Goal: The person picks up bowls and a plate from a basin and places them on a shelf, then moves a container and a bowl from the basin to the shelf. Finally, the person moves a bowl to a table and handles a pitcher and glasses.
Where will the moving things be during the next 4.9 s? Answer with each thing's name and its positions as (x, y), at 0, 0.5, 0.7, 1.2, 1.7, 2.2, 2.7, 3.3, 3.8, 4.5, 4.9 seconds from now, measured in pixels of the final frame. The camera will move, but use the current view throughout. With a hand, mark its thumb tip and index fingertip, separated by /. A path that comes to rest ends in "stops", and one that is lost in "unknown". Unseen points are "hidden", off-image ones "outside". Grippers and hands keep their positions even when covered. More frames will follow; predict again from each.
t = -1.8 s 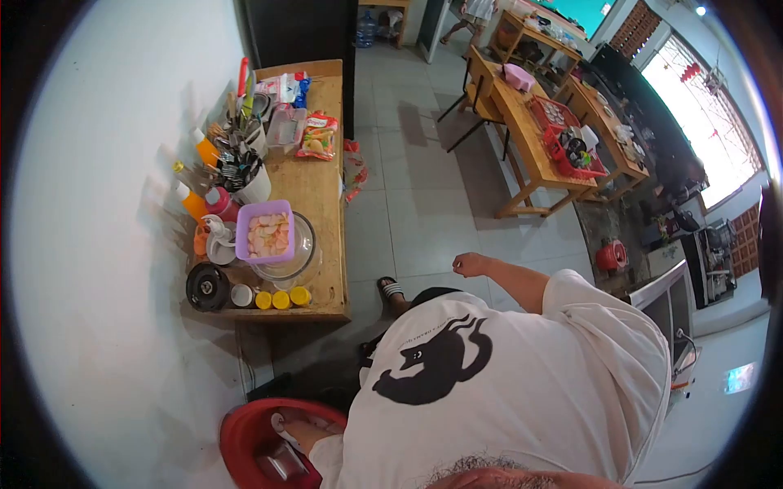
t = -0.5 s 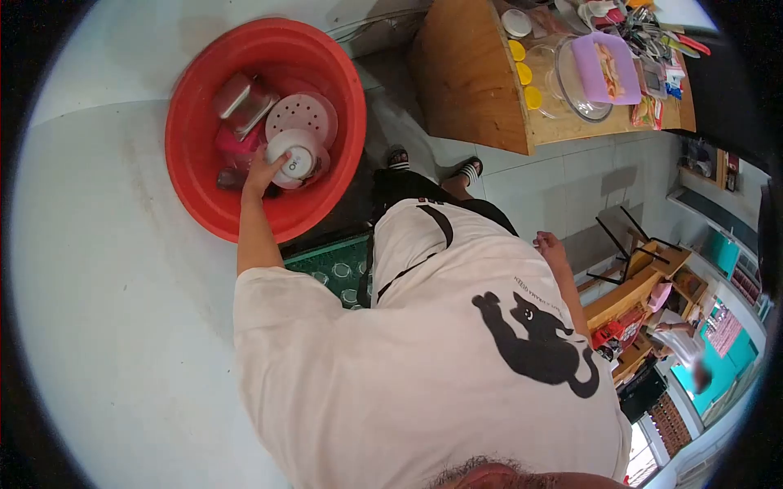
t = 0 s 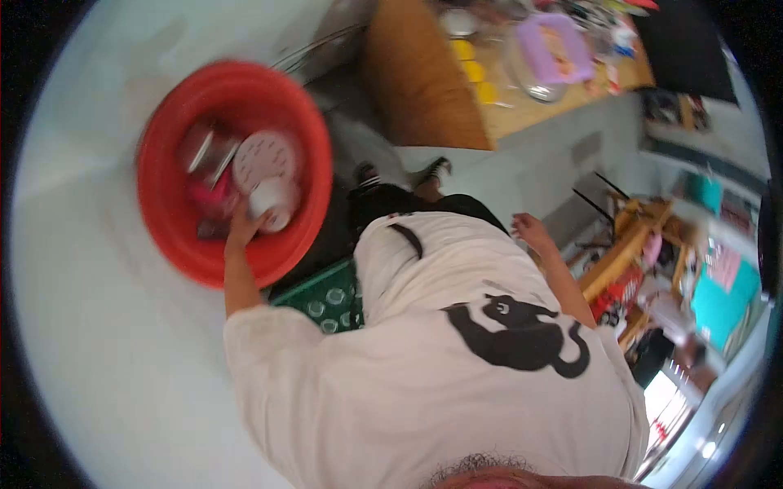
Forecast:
stack of white bowls: (272, 204) (278, 204) (277, 201) (280, 193) (280, 198) (276, 201) (264, 207) (259, 211) (258, 216) stops
left hand: (271, 212)/(252, 190) (274, 215)/(254, 188) (271, 210)/(252, 184) (281, 203)/(260, 178) (283, 211)/(260, 197) (290, 213)/(273, 199) (281, 222)/(268, 210) (280, 221)/(267, 211) (268, 223)/(263, 218) (269, 228)/(266, 223) (277, 227)/(270, 220)
right hand: (516, 220)/(513, 218) (516, 226)/(517, 224) (519, 229)/(519, 227) (520, 226)/(516, 221) (514, 217)/(511, 216) (505, 201)/(502, 200) (504, 199)/(501, 199) (299, 184)/(305, 183) (275, 199)/(283, 196) (275, 195)/(279, 185) (268, 193)/(280, 182)

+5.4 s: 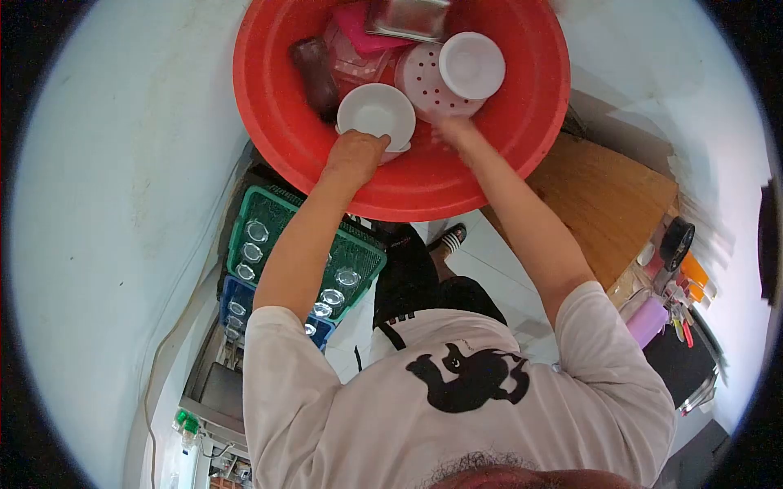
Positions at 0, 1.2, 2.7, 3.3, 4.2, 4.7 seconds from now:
stack of white bowls: (376, 120) (566, 329) (547, 339) (556, 316) (551, 306) hidden
left hand: (389, 155)/(382, 142) (527, 390)/(557, 382) (541, 344)/(542, 327) (560, 312)/(558, 295) (555, 295)/(550, 282) (565, 296)/(562, 288)
right hand: (432, 100)/(435, 113) (568, 317)/(561, 277) (544, 353)/(553, 337) (566, 318)/(575, 304) (565, 301)/(571, 291) (577, 294)/(583, 283)

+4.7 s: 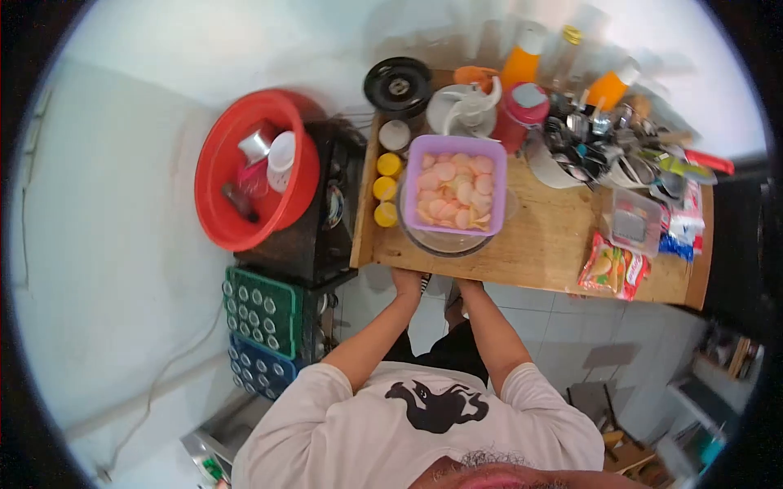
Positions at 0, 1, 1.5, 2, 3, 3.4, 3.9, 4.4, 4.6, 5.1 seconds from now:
left hand: (415, 253)/(409, 247) (411, 248)/(409, 247) (322, 323)/(324, 324) (292, 376)/(297, 380) (381, 405)/(388, 400) (328, 405)/(336, 406) (313, 390)/(320, 393) (300, 388)/(306, 391) (283, 380)/(289, 384) (312, 392)/(318, 394)
right hand: (446, 247)/(454, 233) (446, 228)/(454, 214) (432, 300)/(437, 294) (275, 277)/(277, 275) (267, 295)/(271, 293) (223, 239)/(221, 236) (254, 214)/(254, 207) (227, 239)/(220, 237) (228, 253)/(222, 253) (327, 296)/(323, 290)

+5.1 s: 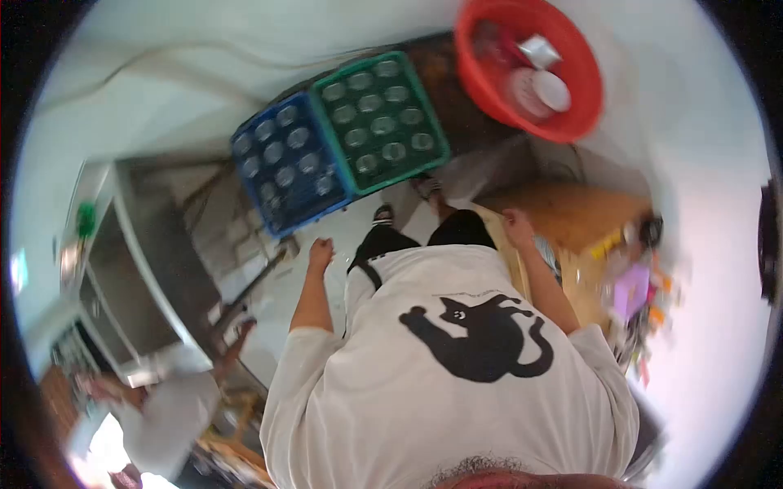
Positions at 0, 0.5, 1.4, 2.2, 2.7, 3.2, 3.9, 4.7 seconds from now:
left hand: (331, 239)/(329, 245) (364, 231)/(362, 238) (464, 293)/(458, 283) (481, 316)/(480, 308) (533, 288)/(527, 284) (538, 263)/(530, 265) (498, 410)/(501, 403) (450, 427)/(451, 420)
right hand: (508, 220)/(506, 212) (479, 345)/(478, 341) (378, 402)/(375, 400) (360, 381)/(361, 378) (376, 391)/(376, 388) (440, 389)/(441, 387) (399, 389)/(392, 385) (334, 426)/(333, 426)

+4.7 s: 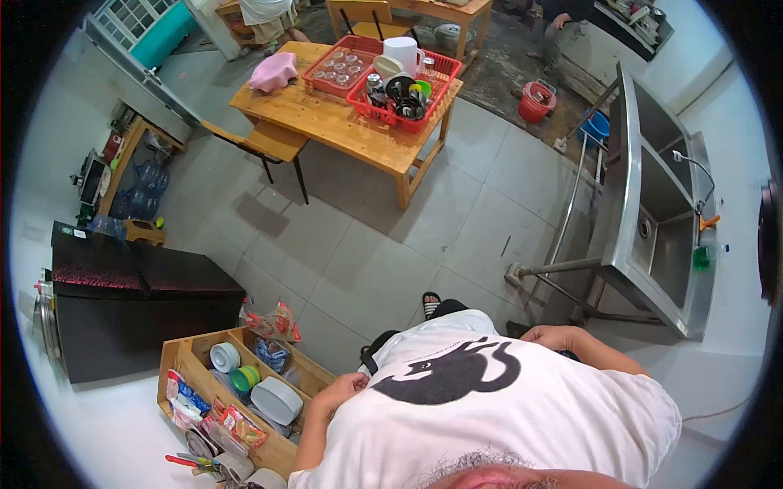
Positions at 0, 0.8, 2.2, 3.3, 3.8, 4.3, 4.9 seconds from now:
left hand: (371, 391)/(370, 387) (395, 344)/(385, 346) (430, 128)/(427, 129) (512, 69)/(506, 71) (500, 33)/(497, 36) (479, 21)/(474, 23) outside
right hand: (525, 354)/(528, 358) (526, 311)/(531, 314) (541, 179)/(539, 175) (565, 149)/(565, 154) (568, 92)/(568, 96) (538, 46)/(537, 48) (518, 15)/(517, 17)

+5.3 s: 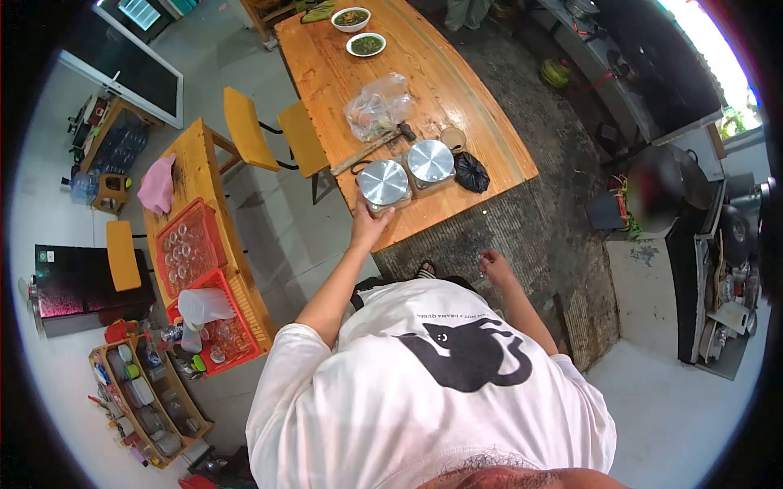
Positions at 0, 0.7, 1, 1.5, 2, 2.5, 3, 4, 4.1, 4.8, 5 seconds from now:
clear square jar with metal lid: (384, 187) (396, 181) stops
translucent plastic tumbler: (191, 340) (191, 340) (191, 340) (191, 340) (191, 340) (191, 340) (191, 340) (180, 330) (181, 325) (174, 317) (172, 316)
left hand: (392, 210)/(364, 189) (395, 206)/(366, 185) (355, 240)/(343, 230) (331, 370)/(330, 368) (327, 348)/(326, 348) (301, 395)/(300, 395) (257, 396)/(259, 394) (181, 354)/(172, 345) (186, 351)/(172, 341) (161, 323)/(152, 315) (156, 319)/(151, 314)
right hand: (482, 260)/(481, 254) (459, 233)/(460, 223) (446, 242)/(449, 240) (480, 292)/(482, 291) (431, 322)/(432, 318) (433, 361)/(438, 359) (414, 377)/(416, 375) (318, 399)/(324, 393) (329, 390)/(334, 384) (322, 388)/(329, 384) (322, 392)/(328, 388)

